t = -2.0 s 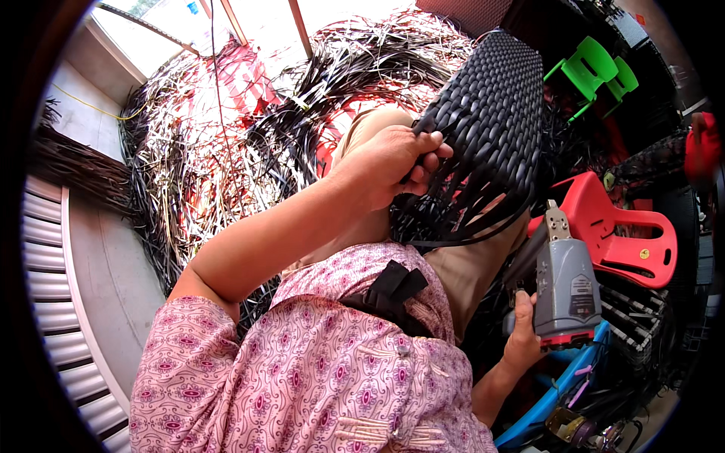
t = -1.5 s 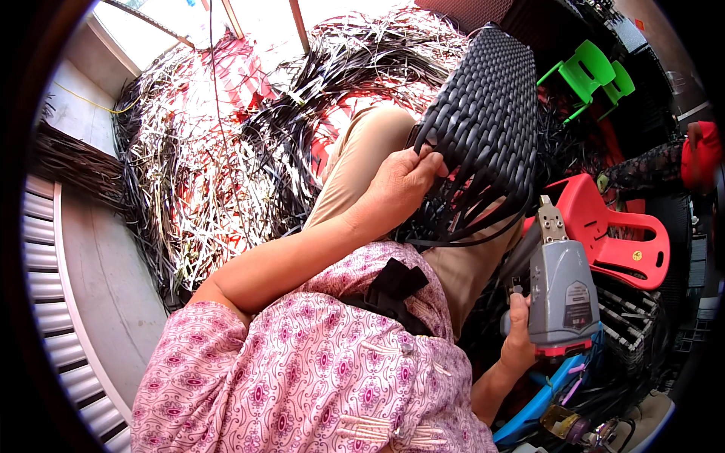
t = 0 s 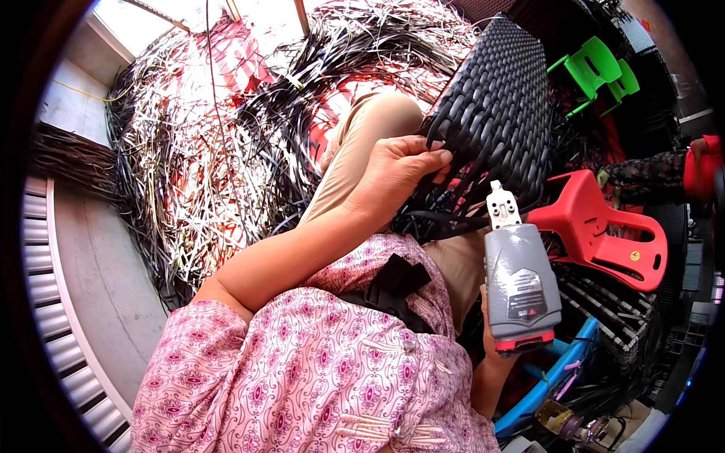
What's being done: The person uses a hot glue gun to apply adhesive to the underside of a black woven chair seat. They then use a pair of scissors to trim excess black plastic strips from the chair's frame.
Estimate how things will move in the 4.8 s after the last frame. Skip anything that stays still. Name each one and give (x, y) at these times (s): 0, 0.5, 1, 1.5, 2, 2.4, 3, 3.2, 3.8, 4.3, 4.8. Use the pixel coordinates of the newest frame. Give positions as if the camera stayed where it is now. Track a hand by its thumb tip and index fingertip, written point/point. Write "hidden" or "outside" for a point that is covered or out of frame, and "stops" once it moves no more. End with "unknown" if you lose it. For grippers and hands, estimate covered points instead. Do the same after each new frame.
gray and red staple gun: (519, 277) (460, 242) (453, 235) (450, 232) (445, 235) (442, 226) (437, 222) (475, 244) (542, 278) (539, 272) (517, 275)
left hand: (448, 153)/(447, 166) (452, 155)/(454, 162) (450, 153)/(455, 159) (450, 151)/(456, 158) (449, 149)/(454, 155) (447, 152)/(454, 156) (447, 149)/(452, 154) (449, 154)/(453, 160) (415, 100)/(439, 152) (453, 137)/(462, 159) (436, 140)/(435, 167)
right hand: (487, 297)/(515, 281) (457, 270)/(494, 238) (448, 266)/(489, 230) (445, 263)/(484, 229) (442, 265)/(480, 231) (436, 258)/(481, 223) (435, 251)/(478, 221) (460, 270)/(496, 250) (505, 291)/(532, 289) (501, 288)/(533, 284) (477, 293)/(522, 277)

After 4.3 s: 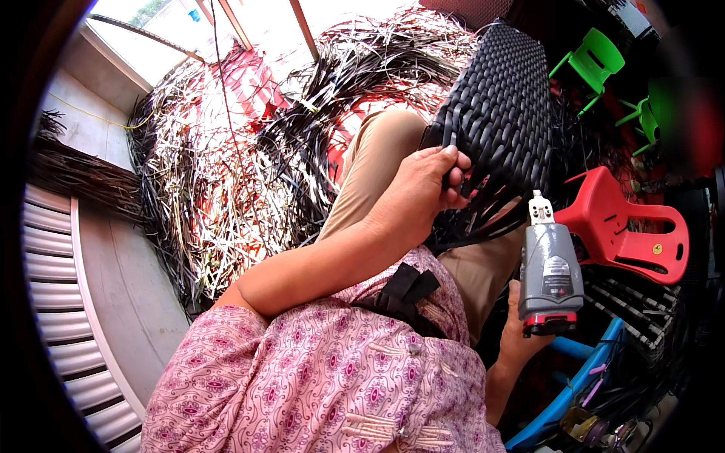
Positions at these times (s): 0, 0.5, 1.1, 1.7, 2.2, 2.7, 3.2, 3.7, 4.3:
gray and red staple gun: (551, 272) (528, 277) (458, 233) (454, 228) (453, 231) (449, 224) (448, 218) (579, 266) (591, 247)
left hand: (449, 145)/(460, 165) (435, 150)/(437, 176) (442, 153)/(445, 179) (444, 157)/(450, 176) (441, 152)/(449, 176) (440, 154)/(452, 174) (440, 152)/(451, 171) (428, 150)/(431, 176) (391, 153)/(391, 185)
right hand: (513, 291)/(545, 285) (489, 297)/(533, 278) (449, 262)/(484, 226) (442, 254)/(479, 221) (443, 259)/(474, 226) (435, 253)/(474, 216) (441, 248)/(468, 215) (538, 288)/(560, 283) (585, 252)/(600, 242)

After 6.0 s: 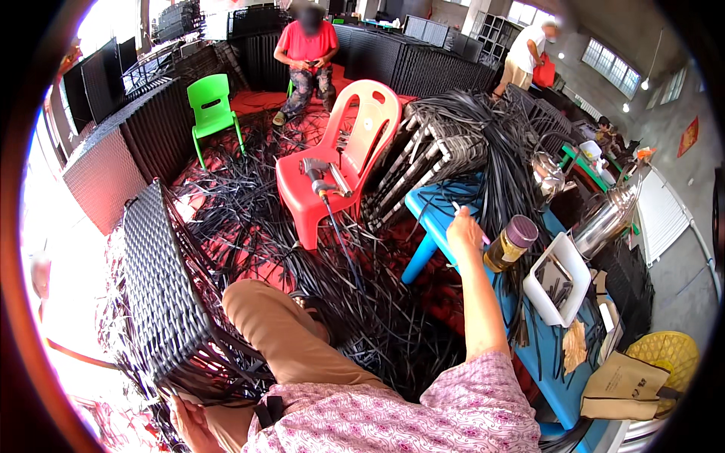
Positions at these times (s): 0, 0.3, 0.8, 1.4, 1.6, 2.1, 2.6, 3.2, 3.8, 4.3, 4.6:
purple-handled scissors: (470, 224) (484, 179) (202, 388) (228, 380) (237, 370) (229, 377) (244, 417) (269, 452) outside outside (229, 396)
bunch of black plastic strips: hidden hidden (205, 385) (205, 385) (205, 385) (205, 385) (212, 404) (209, 410) (189, 406) (206, 362) (150, 266)
left hand: (177, 399)/(189, 403) (158, 404)/(168, 410) (238, 386)/(245, 355) (273, 384)/(244, 344) (208, 402)/(203, 393) (209, 396)/(193, 390) (225, 412)/(230, 409) (205, 407)/(207, 394) (194, 432)/(164, 404) (203, 355)/(214, 337) (153, 270)/(161, 267)
right hand: (459, 221)/(465, 215) (479, 192)/(493, 177) (276, 377)/(257, 345) (290, 383)/(260, 351) (295, 373)/(261, 346) (272, 387)/(240, 366) (288, 424)/(253, 407) (315, 448)/(274, 438) (278, 396)/(224, 415) (310, 405)/(273, 443) (337, 343)/(294, 354)

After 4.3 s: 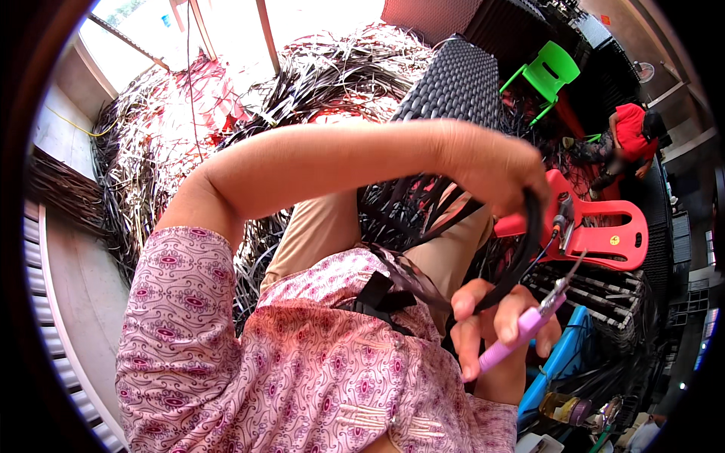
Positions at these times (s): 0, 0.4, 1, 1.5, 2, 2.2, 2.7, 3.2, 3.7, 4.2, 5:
purple-handled scissors: (538, 315) (573, 308) (570, 172) (390, 231) (514, 110) (523, 81) (527, 88) (593, 180) (500, 247) (497, 232) (500, 218)
bunch of black plastic strips: (530, 232) (513, 113) (457, 115) (471, 117) hidden hidden hidden (459, 150) stops
left hand: (504, 214)/(528, 223) (519, 120)/(517, 126) (473, 116)/(458, 78) (497, 113)/(470, 100) (501, 63)/(479, 74) (450, 31)/(442, 47) (458, 173)/(465, 137) (465, 121)/(464, 104) (462, 235)/(453, 229) (466, 216)/(456, 217) (467, 213)/(459, 232)
right hand: (553, 350)/(513, 343) (582, 339)/(546, 306) (559, 192)/(551, 156) (383, 259)/(386, 223) (542, 176)/(457, 98) (543, 81)/(501, 66) (552, 84)/(504, 74) (620, 227)/(563, 156) (508, 273)/(488, 250) (505, 255)/(493, 244) (508, 240)/(496, 225)

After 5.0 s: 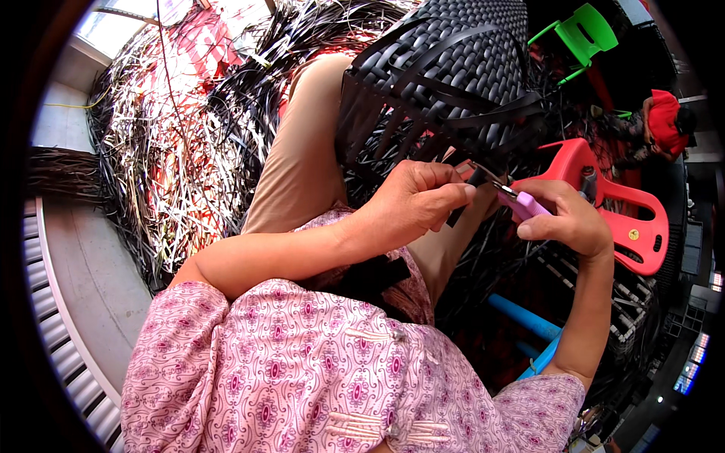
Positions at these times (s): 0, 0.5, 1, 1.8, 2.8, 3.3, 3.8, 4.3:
purple-handled scissors: (515, 199) (512, 211) (504, 197) (510, 190) (508, 184) (505, 192) (495, 195) (493, 183)
left hand: (471, 190)/(457, 213) (454, 225)/(430, 215) (458, 183)/(452, 199) (456, 180)/(452, 202) (457, 182)/(453, 204) (451, 217)/(434, 238) (435, 189)/(418, 152) (434, 160)/(434, 177)
right hand: (521, 234)/(510, 205) (514, 250)/(512, 210) (507, 234)/(498, 203) (518, 225)/(502, 205) (511, 223)/(511, 210) (508, 231)/(518, 209) (493, 227)/(492, 211) (507, 202)/(477, 202)

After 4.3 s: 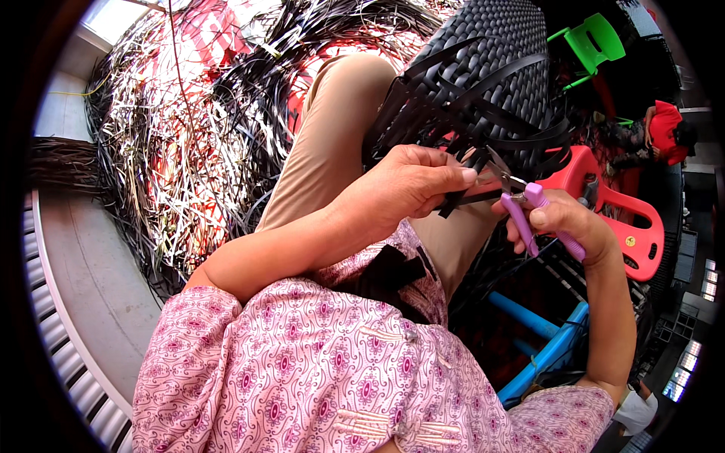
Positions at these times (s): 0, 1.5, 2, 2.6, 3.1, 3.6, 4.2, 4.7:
purple-handled scissors: (521, 196) (527, 191) (522, 187) (524, 193) (519, 191) (513, 182) (516, 168) (512, 177)
left hand: (474, 173)/(471, 188) (473, 174)/(469, 189) (473, 175)/(467, 193) (468, 222)/(453, 235) (447, 192)/(436, 151) (456, 158)/(457, 174) (454, 161)/(454, 174) (451, 155)/(450, 170)
right hand: (536, 216)/(502, 211) (525, 227)/(541, 229) (519, 224)/(551, 227) (520, 226)/(543, 222) (516, 224)/(517, 213) (508, 203)/(515, 221) (512, 191)/(522, 207) (508, 209)/(526, 210)

